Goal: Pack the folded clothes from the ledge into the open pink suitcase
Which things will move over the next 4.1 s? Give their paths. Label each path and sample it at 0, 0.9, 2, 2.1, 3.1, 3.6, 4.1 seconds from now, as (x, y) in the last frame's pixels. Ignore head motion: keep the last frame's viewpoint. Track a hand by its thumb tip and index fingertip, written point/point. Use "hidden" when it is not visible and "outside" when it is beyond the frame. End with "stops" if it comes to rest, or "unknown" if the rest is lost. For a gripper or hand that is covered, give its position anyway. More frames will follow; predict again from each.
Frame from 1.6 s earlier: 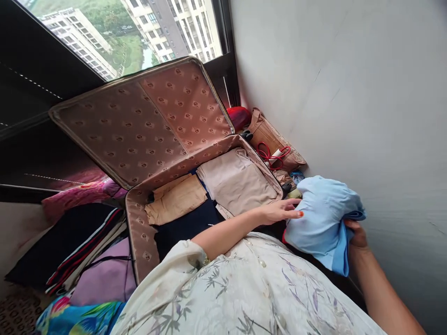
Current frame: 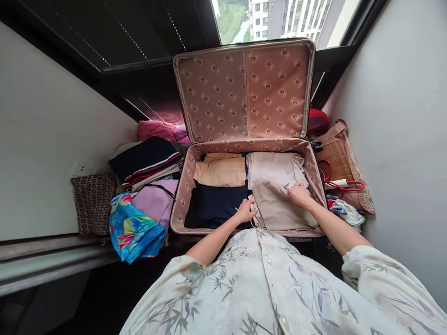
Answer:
beige folded trousers: (281, 206) (286, 208) (217, 171) stops
off-white folded garment: (276, 168) (276, 168) (276, 168) (276, 168) (278, 164) (299, 162) (315, 178)
left hand: (256, 212)/(256, 202) (266, 200)/(264, 201) (199, 168)/(193, 155) (200, 169)/(193, 154) (230, 211)/(233, 209) (261, 206)/(253, 195) (263, 193)/(262, 197)

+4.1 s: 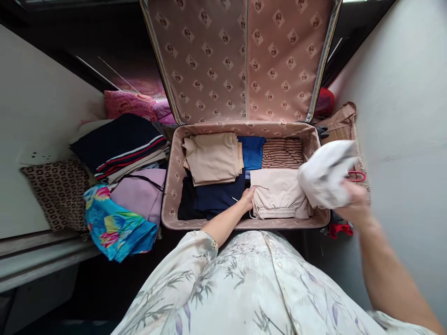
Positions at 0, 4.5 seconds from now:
beige folded trousers: (212, 157) (203, 182)
tan folded garment: (240, 156) (215, 190)
off-white folded garment: (327, 174) (67, 133)
cream drawstring shorts: (279, 194) (102, 151)
navy folded garment: (217, 198) (233, 193)
left hand: (262, 183)/(260, 186) (215, 200)/(211, 194)
right hand: (321, 186)/(321, 179) (231, 196)/(234, 193)

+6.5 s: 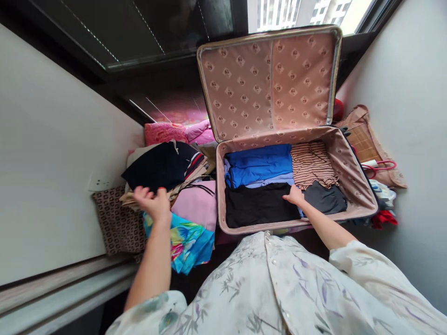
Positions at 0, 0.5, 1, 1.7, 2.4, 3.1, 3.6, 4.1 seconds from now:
black folded garment: (258, 205) (255, 203) (243, 203) (236, 204) (237, 200) (283, 175) (219, 177) (204, 191)
pink striped garment: (313, 165) (313, 165) (313, 165) (314, 163) (325, 161) (291, 182) (207, 207) (182, 230)
left hand: (164, 188)/(146, 183) (244, 213)/(242, 208) (252, 211)/(250, 203) (252, 206)/(248, 197) (234, 200)/(229, 191) (278, 189)/(279, 182) (194, 218)/(193, 209) (177, 237)/(155, 234)
right hand: (284, 197)/(289, 189) (273, 198)/(273, 197) (274, 196)/(273, 197) (296, 171)/(301, 165) (310, 165)/(321, 153) (287, 204)/(273, 183) (246, 220)/(229, 194) (266, 178)/(265, 169)

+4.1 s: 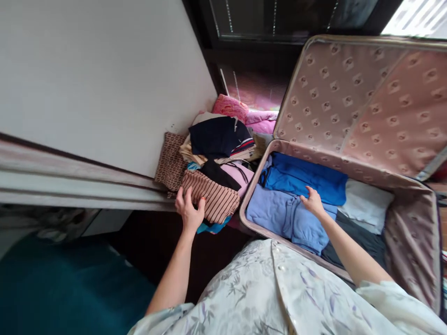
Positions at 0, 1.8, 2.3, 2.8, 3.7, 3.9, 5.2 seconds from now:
pink striped garment: (212, 196) (219, 187) (234, 194) stops
royal blue garment: (306, 179) (243, 150) (207, 170) (208, 164) stops
periwinkle folded garment: (311, 226) (311, 226) (311, 226) (311, 226) (311, 226) (316, 210) (324, 185)
periwinkle folded garment: (271, 209) (271, 209) (271, 209) (271, 209) (271, 209) (271, 209) (276, 193)
left hand: (206, 198)/(193, 187) (232, 187)/(219, 169) (182, 191)/(177, 183) (226, 191)/(211, 173) (231, 194)/(217, 178) (259, 207)/(254, 194) (278, 212)/(276, 198)
right hand: (302, 195)/(304, 186) (259, 137)/(262, 126) (233, 198)/(231, 192) unknown

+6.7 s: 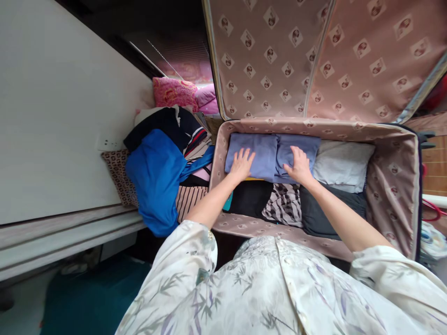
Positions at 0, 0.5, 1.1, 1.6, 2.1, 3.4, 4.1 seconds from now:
periwinkle folded garment: (298, 158) (296, 158) (295, 158) (289, 151) (291, 176) (164, 148) (164, 148)
periwinkle folded garment: (253, 154) (251, 155) (251, 155) (252, 146) (260, 180) (144, 182) (144, 182)
left hand: (250, 168)/(253, 153) (248, 167)/(255, 159) (249, 168)/(256, 160) (241, 151)/(251, 145) (256, 185)/(258, 176) (123, 212)/(112, 212) (247, 213)/(247, 206)
right hand: (284, 164)/(289, 146) (290, 183)/(287, 164) (289, 178)/(285, 163) (300, 159)/(298, 149) (295, 186)/(298, 175) (170, 186)/(150, 158) (322, 187)/(328, 175)

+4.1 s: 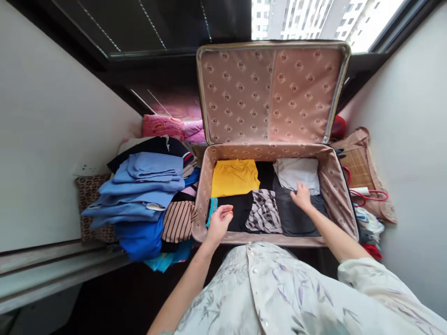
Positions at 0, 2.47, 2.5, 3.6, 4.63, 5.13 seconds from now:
dark grey garment: (300, 213) (356, 175) (357, 174) (361, 186) stops
light grey folded garment: (298, 174) (298, 174) (298, 174) (327, 160) (369, 178) (369, 178)
left hand: (232, 214)/(232, 208) (264, 224)/(264, 222) (263, 224)/(263, 222) (262, 222)/(262, 221) (226, 188)/(226, 191) unknown

